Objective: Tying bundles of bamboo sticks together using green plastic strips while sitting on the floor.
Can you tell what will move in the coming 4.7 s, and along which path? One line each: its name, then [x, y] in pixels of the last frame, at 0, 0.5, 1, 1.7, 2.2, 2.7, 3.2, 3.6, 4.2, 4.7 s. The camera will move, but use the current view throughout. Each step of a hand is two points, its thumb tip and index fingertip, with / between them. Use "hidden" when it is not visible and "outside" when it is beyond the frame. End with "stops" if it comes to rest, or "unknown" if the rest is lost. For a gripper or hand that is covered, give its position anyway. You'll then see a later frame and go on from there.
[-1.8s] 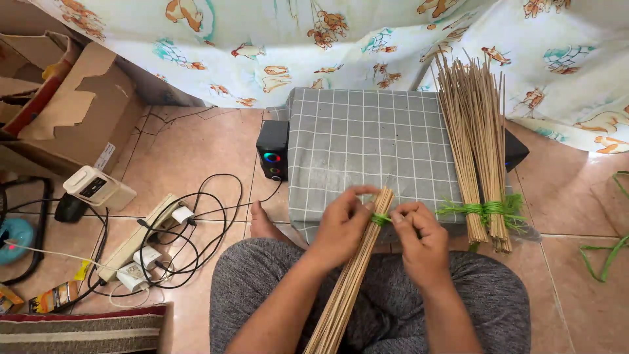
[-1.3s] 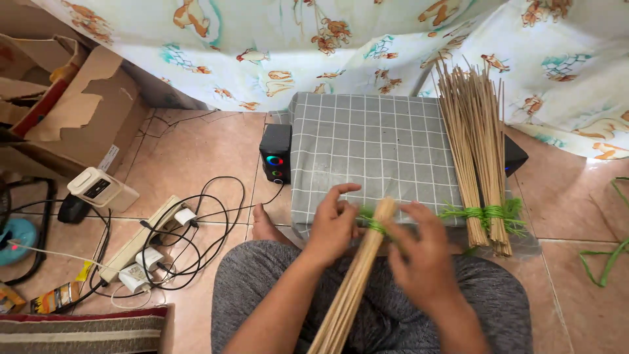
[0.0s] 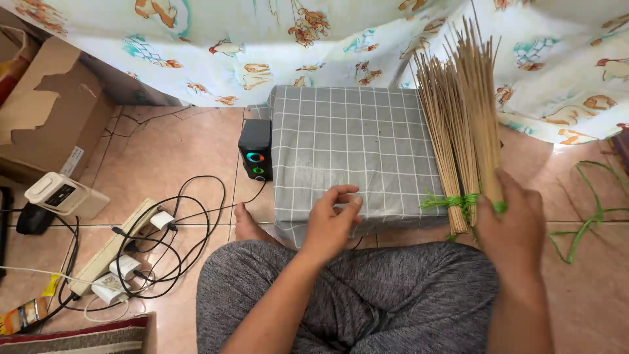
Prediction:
bundle of bamboo sticks: [482, 133] [462, 136] [466, 142] [466, 142] [466, 142] [466, 142] [466, 142] [467, 141] [327, 163] [410, 127]
green plastic strip: [494, 206] [465, 202] [470, 199] [470, 199] [470, 199] [470, 199] [470, 199] [460, 195] [386, 254] hidden
left hand: [357, 204]/[358, 191] [368, 210]/[368, 199] [351, 207]/[367, 192] [310, 203]/[383, 179] [419, 261]/[409, 191] [330, 204]/[400, 200] [288, 183]/[340, 164] [355, 199]/[368, 189] [377, 219]/[382, 211] [321, 200]/[319, 171]
right hand: [484, 202]/[502, 172] [460, 202]/[466, 177] [456, 200]/[472, 180] [392, 203]/[388, 183] [384, 237]/[373, 194] [348, 271]/[351, 202] [472, 191]/[492, 167] [455, 196]/[476, 179] [384, 270]/[381, 236] [432, 187]/[469, 150]

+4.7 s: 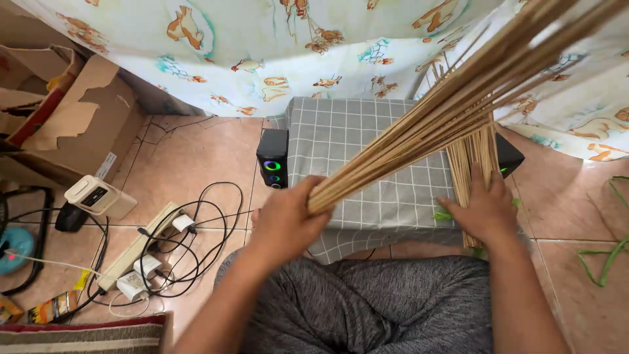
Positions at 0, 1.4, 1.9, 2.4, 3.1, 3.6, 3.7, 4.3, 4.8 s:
bundle of bamboo sticks: [408, 143] [314, 167] [312, 157] [301, 154] [292, 167] [334, 202] [310, 183] [349, 184] [238, 167]
green plastic strip: hidden [239, 196] [231, 213] [218, 223] [212, 228] [227, 233] [211, 236] [248, 220] [166, 241]
left hand: [326, 210]/[324, 183] [284, 193]/[283, 188] [292, 181]/[281, 180] [278, 177]/[268, 177] [267, 191]/[260, 189] [287, 220]/[283, 212] [271, 215]/[263, 207] [307, 201]/[308, 196] [226, 198]/[211, 189]

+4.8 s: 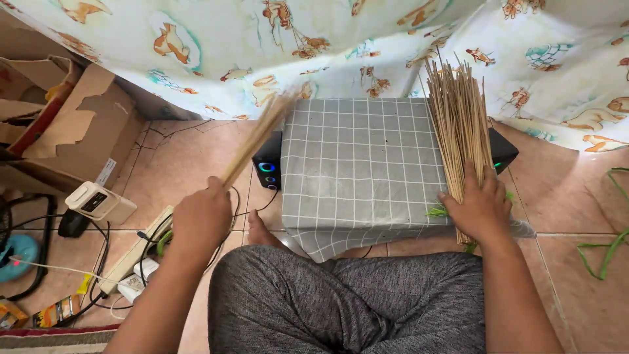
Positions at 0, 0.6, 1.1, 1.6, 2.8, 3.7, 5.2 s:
bundle of bamboo sticks: [234, 167] [353, 112] [404, 109] [308, 132] [305, 148] [292, 137] [315, 143]
green plastic strip: [165, 241] [287, 259] [372, 192] [365, 229] [348, 234] [348, 229] [365, 235]
left hand: [224, 198]/[209, 189] [353, 185]/[345, 168] [371, 169]/[357, 167] [360, 184]/[366, 159] [348, 177]/[346, 164] [338, 170]/[334, 164] [352, 182]/[351, 165]
right hand: [443, 194]/[470, 162] [444, 193]/[471, 163] [444, 191]/[471, 163] [420, 186]/[433, 163] [368, 236]/[367, 231] [355, 250]/[352, 245] [379, 248]/[377, 253]

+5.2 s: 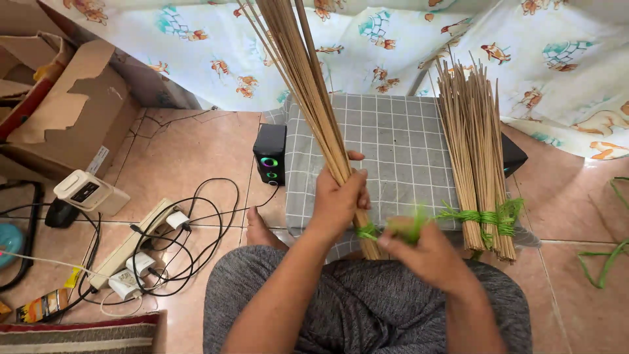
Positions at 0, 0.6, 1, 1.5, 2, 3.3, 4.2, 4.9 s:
bundle of bamboo sticks: [324, 133] [309, 138] [298, 133] [259, 138] [256, 160] [302, 136] [225, 145] [337, 153]
green plastic strip: [371, 231] [355, 223] [374, 217] [356, 213] [360, 202] [382, 234] [435, 221] [494, 152]
left hand: [361, 175]/[360, 158] [346, 162]/[342, 148] [349, 160]/[344, 143] [317, 161]/[312, 152] [295, 152]/[292, 153] [356, 168]/[352, 161] [278, 145]/[272, 143] [371, 180]/[367, 178]
right hand: [386, 246]/[383, 251] [412, 208]/[417, 189] [369, 221]/[365, 214] [382, 230]/[377, 216] [406, 211]/[396, 211] [358, 234]/[357, 224] [470, 191]/[464, 210] [591, 119]/[567, 115]

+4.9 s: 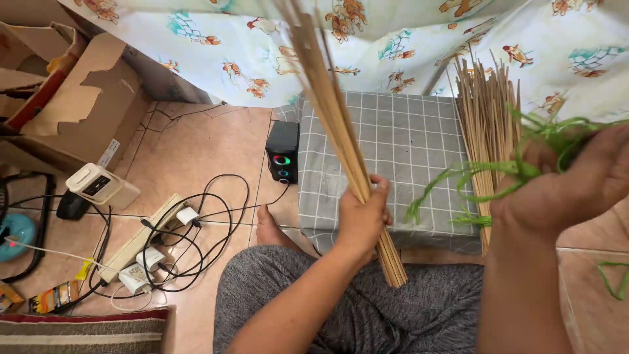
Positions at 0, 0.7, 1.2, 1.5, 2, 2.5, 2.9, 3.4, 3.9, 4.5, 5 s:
bundle of bamboo sticks: [349, 157] [370, 181] [372, 175] [369, 165] [367, 158] stops
green plastic strip: [516, 162] [427, 162] stops
bundle of bamboo sticks: [499, 143] [499, 143] [499, 143] [499, 143] [499, 143] [499, 143] [499, 143] [499, 143] [513, 168] [528, 174] [539, 174]
left hand: [385, 186]/[380, 183] [386, 188]/[375, 189] [400, 186]/[360, 165] [395, 169]/[356, 143] [385, 188]/[367, 157] [382, 191]/[373, 159] [387, 203]/[375, 164] [391, 208]/[381, 171] [395, 207]/[385, 166] [391, 212]/[380, 177] [390, 212]/[379, 176]
right hand: [623, 131]/[596, 126] [417, 190]/[438, 173] [383, 226]/[386, 203] [383, 212]/[383, 196] [375, 230]/[386, 205] [376, 229]/[370, 220] [523, 206]/[537, 196] [499, 212]/[519, 206] [516, 213]/[530, 208] [503, 217]/[520, 207] [507, 221]/[539, 199]

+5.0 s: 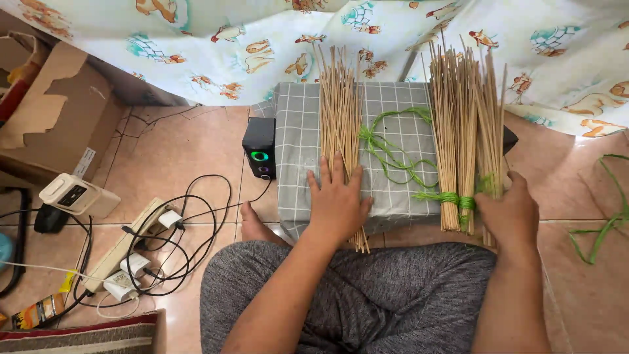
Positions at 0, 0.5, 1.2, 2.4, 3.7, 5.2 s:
bundle of bamboo sticks: [490, 149] [496, 158] [533, 182] [511, 198] [286, 145] [263, 143]
left hand: [369, 200]/[357, 165] [371, 199]/[358, 165] [372, 199]/[359, 163] [388, 186]/[372, 157] [333, 162]/[337, 148] [319, 159]/[318, 152]
right hand: [483, 199]/[512, 174] [483, 199]/[500, 173] [552, 241]/[576, 188] [535, 279]/[554, 197] [365, 238]/[421, 175] [341, 249]/[341, 243]

